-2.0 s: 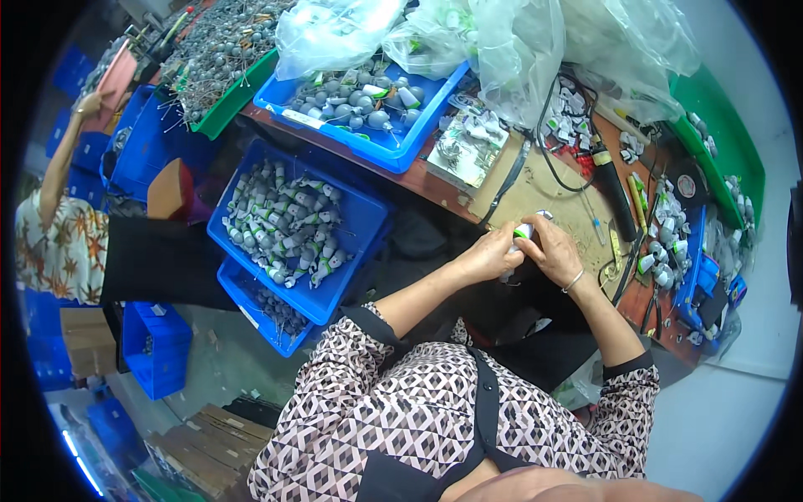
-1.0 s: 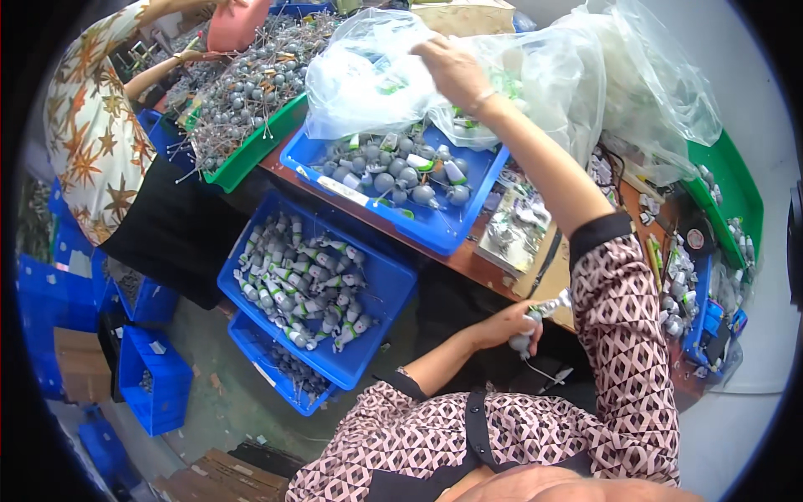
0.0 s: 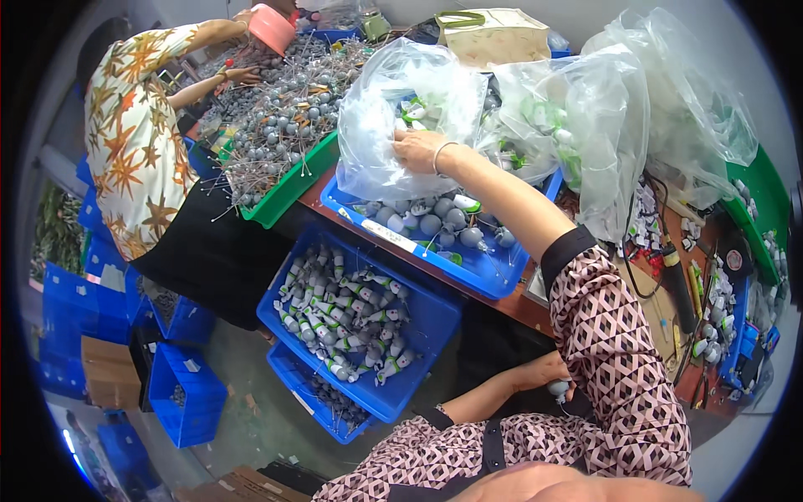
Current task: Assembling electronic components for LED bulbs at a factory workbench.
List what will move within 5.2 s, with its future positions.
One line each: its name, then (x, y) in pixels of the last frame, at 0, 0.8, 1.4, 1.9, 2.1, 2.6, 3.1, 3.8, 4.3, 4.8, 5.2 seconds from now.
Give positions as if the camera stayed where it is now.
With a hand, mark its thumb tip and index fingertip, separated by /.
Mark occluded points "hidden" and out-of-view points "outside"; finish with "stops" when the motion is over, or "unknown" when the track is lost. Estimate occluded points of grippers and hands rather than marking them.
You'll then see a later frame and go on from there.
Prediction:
gray ball-jointed body with wire: (558, 388) (560, 378) (566, 368) (587, 352) (595, 359) (605, 369) (596, 390) (596, 396) (588, 390) (580, 384) (578, 381)
white and purple end piece: hidden hidden (603, 335) (614, 301) (623, 306) (614, 314) (624, 338) (621, 348) (613, 341) (604, 335) (599, 330)
white and green shell cover: hidden (445, 104) (606, 216) (652, 333) (658, 359) (658, 359) (658, 359) (658, 359) (658, 359) (646, 346) (646, 337)
left hand: (569, 373)/(576, 376) (572, 369)/(585, 354) (573, 361)/(584, 348) (592, 342)/(597, 338) (603, 350)/(606, 340) (607, 370)/(609, 338) (603, 386)/(611, 353) (601, 396)/(609, 356) (596, 386)/(601, 351) (589, 380)/(592, 347) (586, 374)/(586, 342)
right hand: (401, 160)/(402, 155) (445, 86)/(427, 88) (585, 178)/(560, 178) (631, 331)/(639, 322) (598, 371)/(587, 366) (601, 384)/(595, 379) (625, 370)/(618, 360) (615, 377)/(610, 374) (604, 367)/(601, 368) (629, 340)/(638, 328) (636, 322)/(642, 313)

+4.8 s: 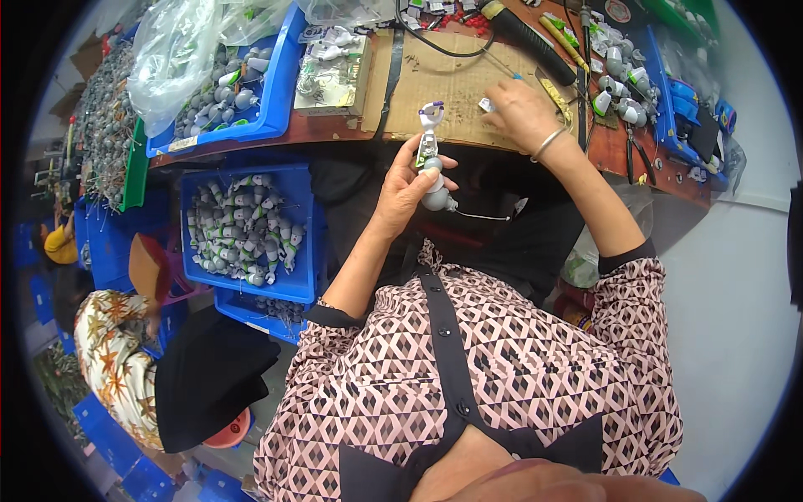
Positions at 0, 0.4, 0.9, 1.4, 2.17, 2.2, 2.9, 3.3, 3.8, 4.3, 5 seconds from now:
gray ball-jointed body with wire: (432, 178) (427, 176) (432, 177) (444, 187) (453, 201) (453, 204) (438, 263) (438, 273) (390, 238) (416, 242) (427, 259)
white and purple end piece: (432, 114) (420, 111) (423, 112) (445, 117) (472, 142) (476, 147) (476, 243) (475, 261) (417, 171) (443, 227) (458, 248)
white and green shell cover: (489, 105) (493, 98) (448, 134) (445, 159) (445, 182) (446, 187) (440, 253) (441, 263) (408, 200) (429, 228) (438, 247)
left hand: (435, 169)/(429, 134) (425, 163)/(420, 131) (431, 167)/(424, 132) (449, 175)/(435, 138) (463, 202)/(452, 151) (462, 203)/(453, 153) (451, 260)/(440, 256) (452, 271)/(440, 267) (398, 192)/(415, 223) (433, 240)/(425, 232) (437, 259)/(430, 254)
right hand: (488, 114)/(493, 97) (490, 93)/(496, 82) (452, 128)/(449, 124) (453, 156)/(453, 149) (454, 175)/(447, 164) (455, 178)/(448, 166) (463, 253)/(472, 261) (464, 273)/(471, 263) (422, 167)/(426, 188) (440, 219)/(445, 226) (455, 253)/(455, 245)

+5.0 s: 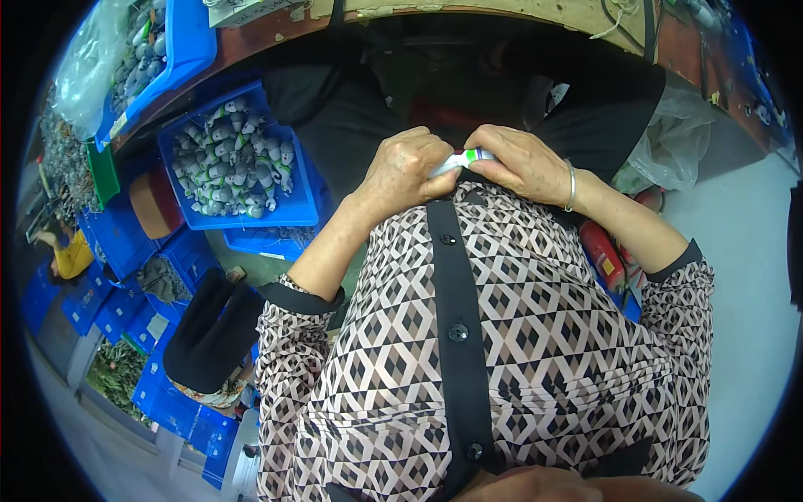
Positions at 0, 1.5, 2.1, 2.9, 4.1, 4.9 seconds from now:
gray ball-jointed body with wire: (438, 171) (380, 166) (407, 179) (417, 76) (417, 14) outside
white and purple end piece: (479, 156) (403, 77) (428, 110) outside hidden outside
white and green shell cover: (448, 163) (390, 122) (416, 144) (422, 48) outside hidden
left hand: (451, 171)/(441, 163) (379, 98)/(418, 127) (425, 140)/(423, 146) (441, 81)/(405, 19) outside outside
right hand: (475, 164)/(474, 150) (382, 62)/(393, 95) (416, 111)/(431, 113) (420, 77)/(417, 22) outside (417, 10)/outside

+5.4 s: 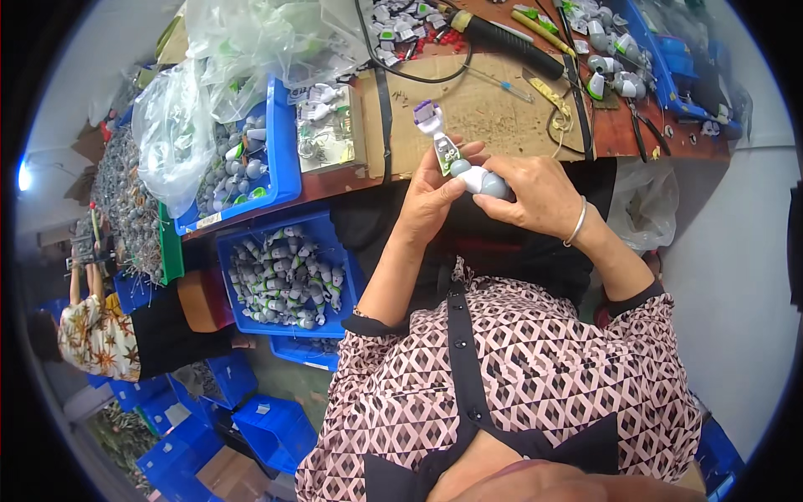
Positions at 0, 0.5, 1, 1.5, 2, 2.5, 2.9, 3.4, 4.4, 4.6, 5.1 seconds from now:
gray ball-jointed body with wire: (473, 177) (457, 164) (426, 215) (419, 209) (423, 206) (432, 210) (446, 211) (448, 211) (452, 218) (455, 220) (451, 213)
white and purple end piece: (428, 117) (406, 111) (403, 138) (329, 97) hidden hidden hidden hidden hidden hidden hidden
white and purple end piece: hidden hidden hidden hidden (407, 11) (429, 117) (443, 143) (455, 146) (465, 167) (466, 165) (460, 162)
left hand: (463, 182)/(458, 136) (448, 162)/(437, 126) (420, 211)/(438, 175) (413, 207)/(422, 173) (417, 204)/(423, 170) (431, 206)/(435, 175) (449, 209)/(451, 178) (455, 213)/(452, 180) (460, 220)/(456, 189) (464, 224)/(459, 193) (464, 216)/(451, 183)
right hand: (485, 201)/(484, 172) (456, 194)/(473, 168) (399, 141)/(391, 139) (345, 89)/(352, 74) (399, 21)/(411, 10) (425, 126)/(421, 118) (441, 165)/(435, 150) (456, 168)/(446, 155) (462, 188)/(456, 171) (458, 185)/(458, 170) (457, 173)/(453, 161)

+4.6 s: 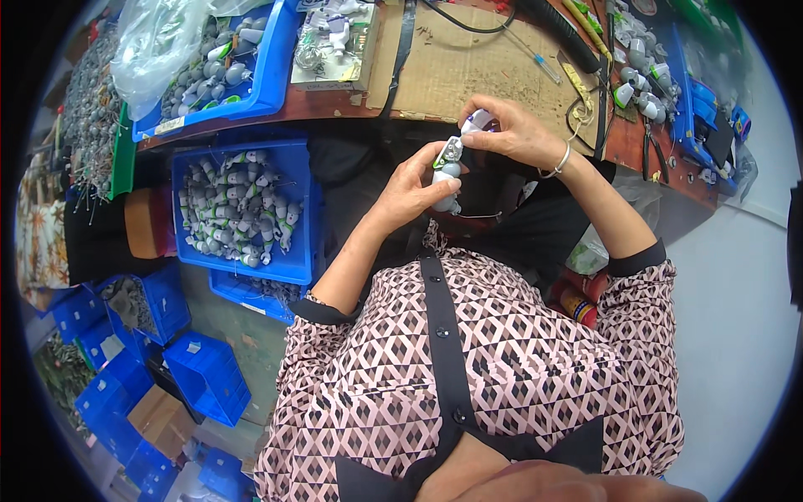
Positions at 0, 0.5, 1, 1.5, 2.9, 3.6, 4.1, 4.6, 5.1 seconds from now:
gray ball-jointed body with wire: (447, 176) (443, 168) (438, 124) (449, 118) (434, 149) (449, 163) (453, 182) (442, 228) (435, 238)
white and purple end piece: (477, 122) (469, 117) (434, 54) (452, 61) (426, 80) (456, 91) (490, 142) (475, 208) (468, 219)
white and green shell cover: hidden hidden hidden hidden (471, 109) (460, 134) (462, 167) (448, 223) (440, 235)
left hand: (458, 183)/(458, 149) (457, 175)/(452, 137) (445, 122)/(447, 95) (454, 120)/(458, 96) (446, 147)/(440, 119) (463, 158)/(448, 122) (454, 191)/(463, 151) (452, 231)/(442, 219) (444, 237)/(433, 232)
right hand: (464, 140)/(466, 124) (463, 128)/(462, 114) outside outside (474, 108)/(470, 101) (459, 129)/(459, 123) (464, 167)/(463, 149) (463, 214)/(468, 211) (456, 227)/(459, 226)

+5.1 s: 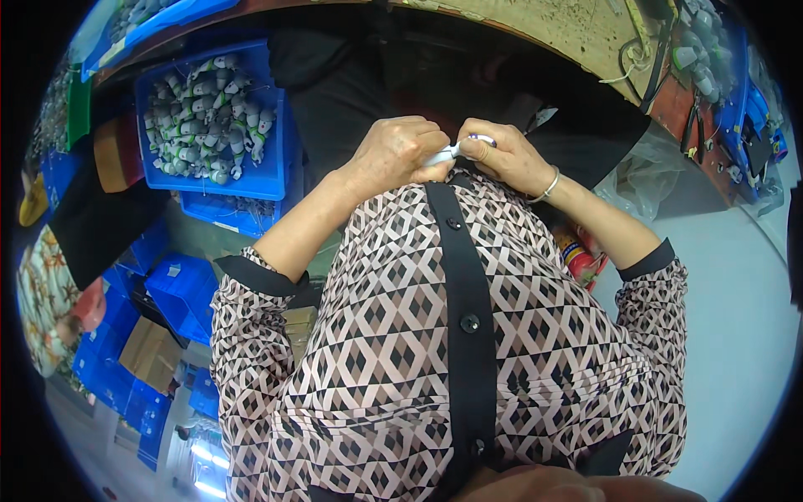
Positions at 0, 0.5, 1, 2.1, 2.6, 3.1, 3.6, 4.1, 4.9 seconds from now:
gray ball-jointed body with wire: (434, 159) (432, 162) (428, 157) (397, 144) (460, 30) (468, 7) (435, 11) outside outside
white and purple end piece: (478, 142) (475, 153) (469, 145) (436, 67) outside outside outside outside outside
white and green shell cover: (440, 156) (440, 159) (438, 151) (413, 107) (480, 5) outside hidden hidden hidden
left hand: (444, 160)/(431, 151) (442, 165)/(435, 154) (441, 162)/(435, 151) (410, 84)/(438, 113) (471, 50)/outside (483, 16)/outside (453, 1)/outside outside outside
right hand: (462, 149)/(465, 148) (464, 150)/(461, 152) (464, 154)/(464, 142) (423, 46)/(432, 75) (478, 26)/outside (478, 2)/outside unknown

